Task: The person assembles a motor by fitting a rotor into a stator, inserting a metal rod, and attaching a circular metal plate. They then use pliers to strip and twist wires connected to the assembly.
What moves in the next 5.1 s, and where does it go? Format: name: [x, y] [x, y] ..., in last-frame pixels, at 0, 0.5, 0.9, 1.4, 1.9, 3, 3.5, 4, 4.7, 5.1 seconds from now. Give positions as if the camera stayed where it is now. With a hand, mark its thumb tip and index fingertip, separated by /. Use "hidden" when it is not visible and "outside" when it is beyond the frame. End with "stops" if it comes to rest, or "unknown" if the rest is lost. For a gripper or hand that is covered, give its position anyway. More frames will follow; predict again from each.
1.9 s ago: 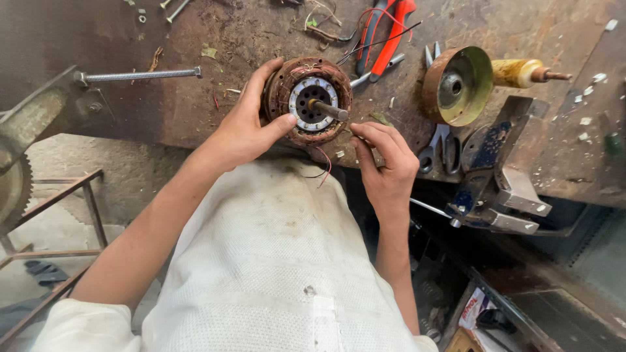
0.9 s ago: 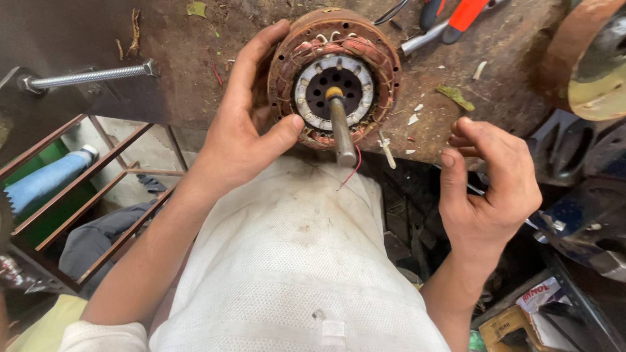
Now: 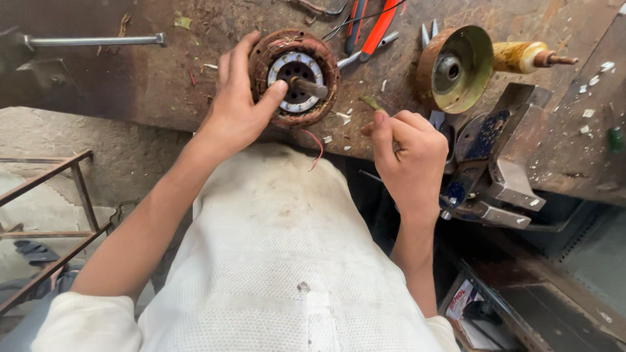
copper-wound motor body with rotor shaft: [294, 78] [285, 93] [319, 85] [313, 96] [292, 89] [277, 72] [278, 75] [267, 89] [267, 89] hidden
round rusty motor cover with green paint: [455, 69] [455, 69] [455, 69] [455, 69] [455, 69] [455, 69] [456, 48] [475, 132] [293, 104] [292, 102]
left hand: [280, 88]/[249, 34] [263, 98]/[246, 37] [308, 121]/[334, 93] [311, 115]/[316, 98] [299, 157]/[260, 24] [267, 131]/[238, 15] [270, 137]/[234, 15] [236, 162]/[231, 102] [184, 133]/[208, 86] [194, 119]/[217, 58]
right hand: [375, 119]/[373, 131] [422, 164]/[425, 153] [551, 121]/[559, 112] [427, 131]/[430, 121] [334, 145]/[347, 106] [285, 110]/[338, 74] [412, 87]/[441, 71] [491, 229]/[504, 163] [325, 150]/[339, 92] [336, 133]/[350, 69]

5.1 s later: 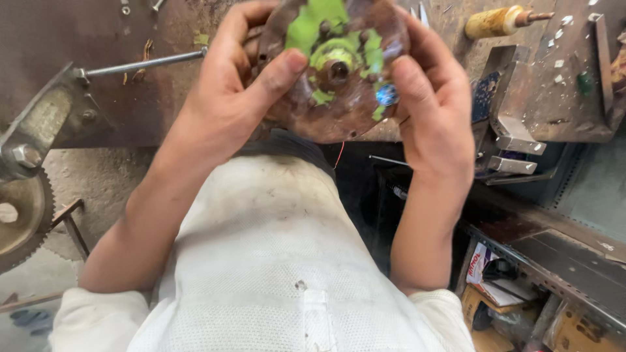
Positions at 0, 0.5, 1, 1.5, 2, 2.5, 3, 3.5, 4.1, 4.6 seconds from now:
round rusty motor cover with green paint: [334, 66] [323, 80] [320, 77] [316, 73] [309, 71] [309, 67] [311, 71] [316, 78] [322, 74] [327, 76]
left hand: [292, 65]/[292, 18] [295, 67]/[285, 32] [301, 63]/[293, 29] [304, 50]/[295, 18] [297, 32]/[286, 5] [305, 3]/outside [301, 17]/outside [297, 17]/[308, 30] [302, 21]/[303, 1] [310, 10]/outside
right hand: [400, 73]/[397, 21] [369, 80]/[381, 25] [364, 88]/[386, 34] [367, 107]/[392, 41] [370, 97]/[370, 61] [353, 92]/[354, 71] [350, 96]/[353, 77] [350, 92]/[354, 77] stops

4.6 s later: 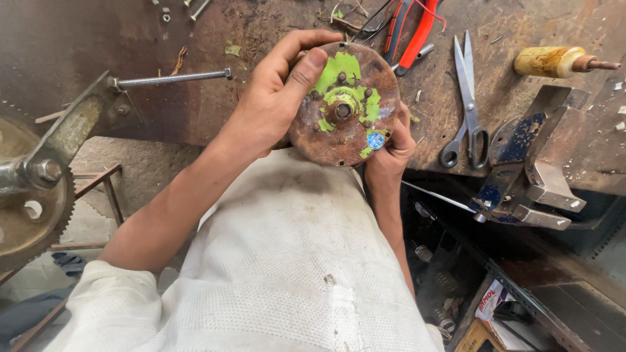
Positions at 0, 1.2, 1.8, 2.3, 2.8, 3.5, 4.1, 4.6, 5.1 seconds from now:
round rusty motor cover with green paint: [344, 104] [395, 80] [458, 31] [432, 15] [440, 2] [327, 119] [330, 120] stops
left hand: [320, 57]/[337, 41] [294, 67]/outside [371, 148]/[342, 32] [293, 66]/outside unknown
right hand: [360, 125]/[371, 108] [467, 145]/[478, 136] [410, 127]/[459, 99] [359, 166]/[404, 172] [250, 324]/[327, 289] [339, 204]/[430, 102] [333, 167]/[398, 85] stops

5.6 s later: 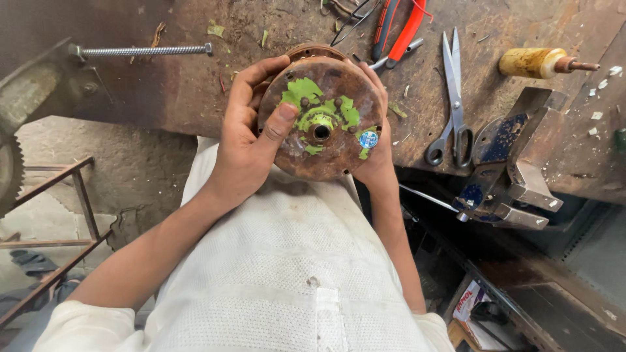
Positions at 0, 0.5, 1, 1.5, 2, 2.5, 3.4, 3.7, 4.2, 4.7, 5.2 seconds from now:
copper-wound motor body with rotor shaft: [313, 51] hidden hidden hidden [371, 88] [361, 91] [356, 89] [359, 85] [364, 69] hidden hidden
round rusty motor cover with green paint: [320, 118] [315, 105] [315, 101] [327, 89] [325, 75] [320, 61] [310, 62] [312, 61] [312, 66] [317, 76] [346, 80]
left hand: [291, 110]/[282, 62] [280, 76]/[289, 44] [280, 82]/[286, 57] [316, 50]/[320, 35] [302, 37]/[307, 24] [304, 25]/[310, 16] [287, 30]/[295, 21] [288, 28]/[296, 18] [280, 31]/[288, 25] [271, 67]/[273, 41] [353, 150]/[315, 61]
right hand: [322, 128]/[351, 76] [321, 103]/[334, 67] [320, 105]/[326, 80] [326, 106]/[334, 83] [349, 126]/[356, 110] [340, 122]/[323, 111] [335, 118]/[321, 114] [353, 113]/[353, 102] [355, 94]/[368, 65] [365, 95]/[366, 72] [366, 91]/[363, 75]

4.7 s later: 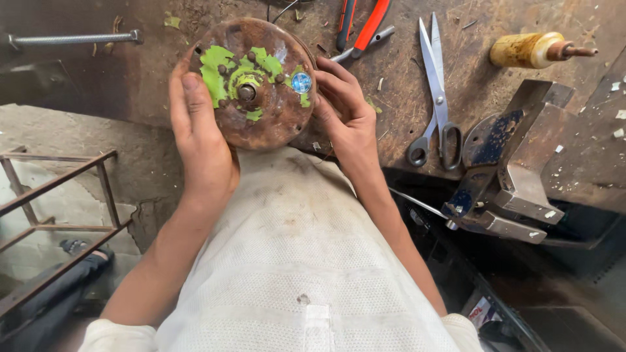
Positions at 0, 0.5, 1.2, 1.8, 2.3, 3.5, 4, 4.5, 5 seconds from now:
round rusty motor cover with green paint: [252, 84] [266, 89] [267, 99] [290, 99] [292, 98] [288, 98] [289, 97] [298, 90] [289, 91]
left hand: [187, 80]/[201, 50] [300, 162]/[201, 75] [300, 147]/[255, 79] [317, 148]/[282, 78] [319, 151]/[285, 75] [312, 146]/[285, 71] [300, 145]/[281, 79] [306, 145]/[289, 73] [309, 137]/[284, 66]
right hand: [314, 101]/[314, 75] [321, 95]/[318, 78] [317, 102]/[315, 86] [326, 102]/[329, 86] [324, 104]/[326, 88] [325, 104]/[324, 89] [327, 102]/[325, 88] [327, 105]/[332, 76] [325, 115]/[331, 75]

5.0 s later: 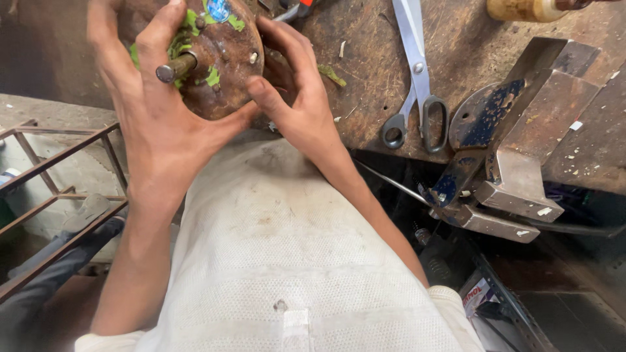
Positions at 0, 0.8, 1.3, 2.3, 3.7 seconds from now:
round rusty motor cover with green paint: [203, 54] [185, 51] [196, 40] [180, 43] [144, 32]
red-handled pliers: [302, 4] [302, 4] outside [272, 158] [287, 47]
left hand: [246, 111]/[173, 19] [140, 32]/outside [148, 20]/outside [118, 5]/outside [159, 89]/outside
right hand: [258, 83]/[269, 28] [236, 78]/[261, 22] outside [264, 164]/[244, 137] [235, 71]/[234, 60]

